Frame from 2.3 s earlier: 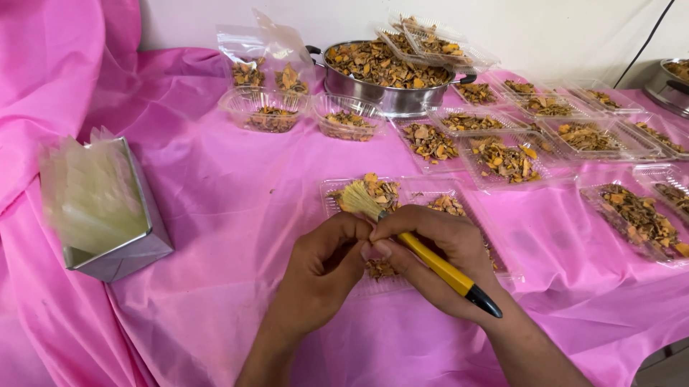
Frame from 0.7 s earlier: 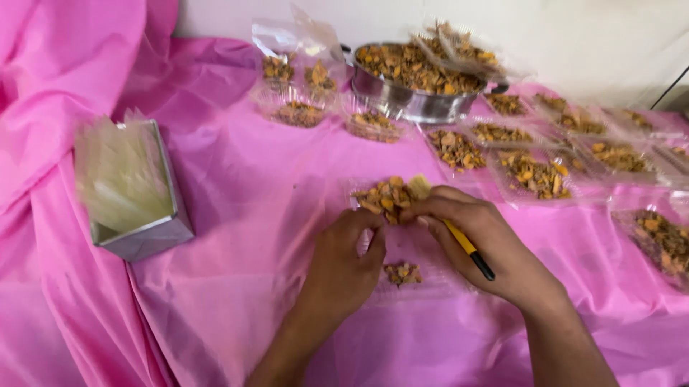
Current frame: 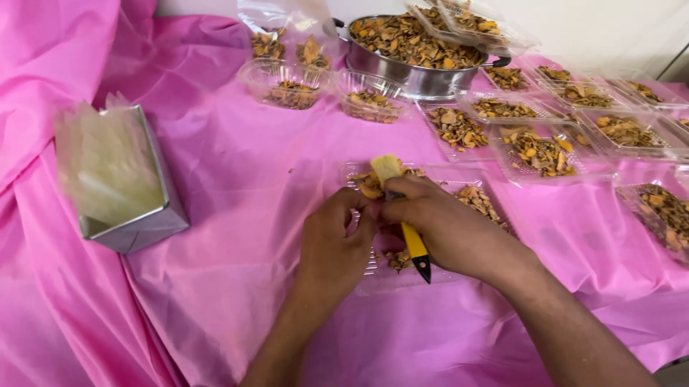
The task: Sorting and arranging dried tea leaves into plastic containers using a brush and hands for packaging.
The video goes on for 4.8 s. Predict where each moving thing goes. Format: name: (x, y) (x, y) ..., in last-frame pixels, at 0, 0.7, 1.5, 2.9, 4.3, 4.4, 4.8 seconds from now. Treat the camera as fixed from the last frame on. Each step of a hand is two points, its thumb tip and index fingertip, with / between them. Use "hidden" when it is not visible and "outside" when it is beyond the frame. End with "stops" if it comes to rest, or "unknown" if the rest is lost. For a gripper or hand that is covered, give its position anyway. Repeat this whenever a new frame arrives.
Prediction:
yellow-handled brush: (407, 224) (441, 239) (425, 255) (457, 222) (437, 250) (439, 247) (449, 246)
left hand: (367, 212)/(376, 217) (365, 216)/(369, 225) (364, 220)/(371, 227) (395, 235)/(401, 247) (386, 231)/(384, 244) (390, 232)/(390, 246) (398, 229)/(394, 243)
right hand: (397, 235)/(389, 240) (408, 251)/(411, 253) (397, 272)/(386, 269) (412, 230)/(406, 224) (390, 243)/(398, 231) (395, 239)/(399, 225) (406, 229)/(403, 227)

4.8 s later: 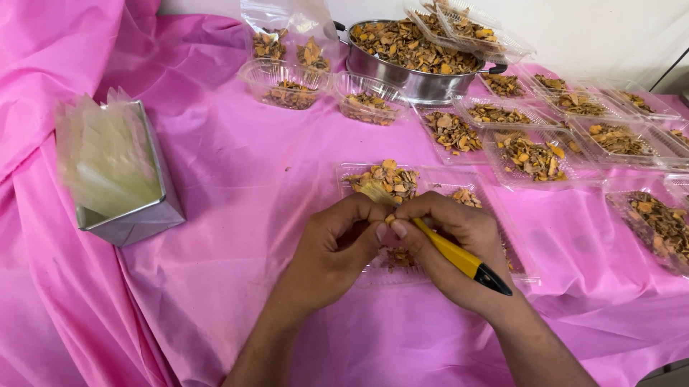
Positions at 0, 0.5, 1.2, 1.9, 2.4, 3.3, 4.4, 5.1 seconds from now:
yellow-handled brush: (439, 243) (460, 256) (425, 234) (398, 245) (398, 247) (406, 258) (432, 236) (478, 260)
small dried tea leaf piece: (390, 218) (370, 209) hidden hidden hidden hidden hidden hidden
left hand: (390, 226)/(386, 239) (363, 221)/(362, 226) (372, 226)/(368, 228) (354, 208)/(364, 205) (356, 210)/(363, 216) (355, 213)/(362, 219) (379, 219)/(386, 220) (368, 220)/(375, 220)
right hand: (398, 226)/(395, 224) (427, 238)/(442, 205) (393, 217)/(380, 205) (382, 255)/(363, 255) (365, 260)/(369, 262) (371, 270)/(366, 273) (399, 216)/(394, 205) (430, 239)/(437, 206)

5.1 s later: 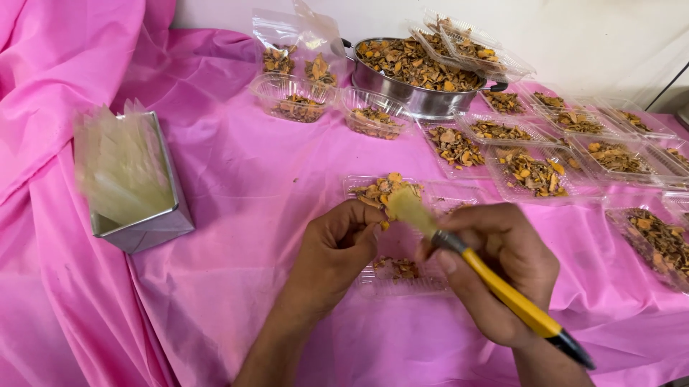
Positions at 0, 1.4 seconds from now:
yellow-handled brush: (487, 275) (456, 257)
small dried tea leaf piece: (384, 226) (398, 239)
left hand: (376, 233)/(383, 233) (392, 237)/(397, 243)
right hand: (439, 253)/(446, 222) (408, 239)/(405, 236)

